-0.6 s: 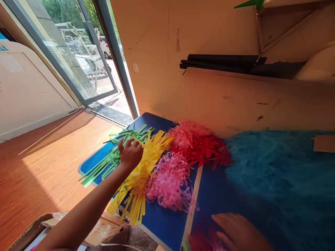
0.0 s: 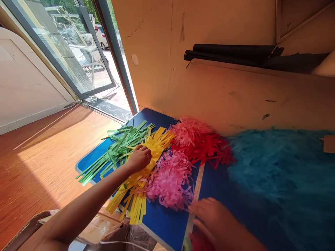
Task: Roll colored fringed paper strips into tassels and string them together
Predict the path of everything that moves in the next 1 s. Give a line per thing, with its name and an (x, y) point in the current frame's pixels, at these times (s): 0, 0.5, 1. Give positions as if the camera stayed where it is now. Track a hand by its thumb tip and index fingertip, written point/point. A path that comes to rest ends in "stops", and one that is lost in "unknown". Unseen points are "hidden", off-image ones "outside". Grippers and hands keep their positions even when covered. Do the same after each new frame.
right hand: (196, 220)/(188, 214) (177, 212)/(175, 208) (160, 169)/(158, 167)

